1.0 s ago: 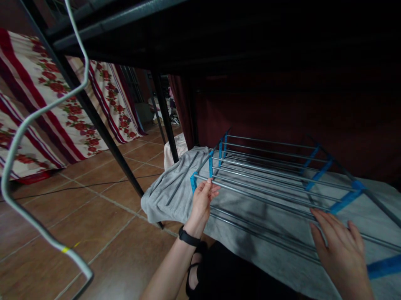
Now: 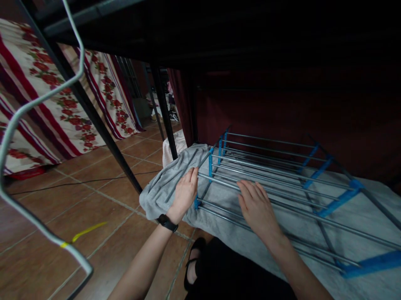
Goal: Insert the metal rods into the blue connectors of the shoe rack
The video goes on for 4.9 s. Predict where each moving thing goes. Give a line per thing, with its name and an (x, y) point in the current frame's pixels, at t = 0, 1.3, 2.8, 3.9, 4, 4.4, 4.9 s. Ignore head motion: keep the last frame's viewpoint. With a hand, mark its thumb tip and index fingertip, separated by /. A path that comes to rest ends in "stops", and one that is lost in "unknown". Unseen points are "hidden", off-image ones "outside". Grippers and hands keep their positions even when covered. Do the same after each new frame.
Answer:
left hand: (198, 182)/(200, 169) (198, 181)/(196, 167) (196, 177)/(198, 167) (191, 167)/(194, 164) (190, 167)/(195, 165) (193, 168)/(197, 166) (194, 169)/(198, 166)
right hand: (241, 197)/(235, 184) (212, 180)/(206, 176) (206, 179)/(200, 174) (206, 180)/(201, 176) (207, 180)/(201, 176) (207, 184)/(199, 175) (207, 184)/(200, 175)

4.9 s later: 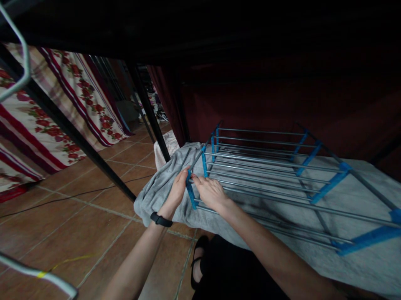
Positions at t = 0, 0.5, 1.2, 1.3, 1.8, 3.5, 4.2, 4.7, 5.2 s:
left hand: (186, 171)/(191, 167) (184, 166)/(188, 163) (187, 159)/(194, 162) (184, 158)/(194, 161) (188, 159)/(194, 161) (196, 209)/(195, 201) (195, 214)/(196, 207) (178, 209)/(180, 197) (169, 201)/(171, 198)
right hand: (201, 184)/(193, 176) (223, 182)/(221, 170) (390, 193)/(369, 191) outside/(375, 191) (394, 193)/(371, 190) unknown

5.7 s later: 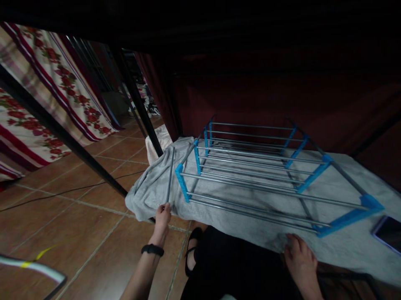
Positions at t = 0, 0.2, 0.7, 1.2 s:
loose metal rod: (170, 178) (171, 182) (187, 205) (196, 212)
left hand: (171, 199)/(169, 207) (183, 211)/(180, 217) (227, 230)/(223, 229) (248, 238)/(244, 235)
right hand: (288, 248)/(286, 237) (273, 244)/(269, 234) (247, 250)/(242, 242) (261, 244)/(256, 242)

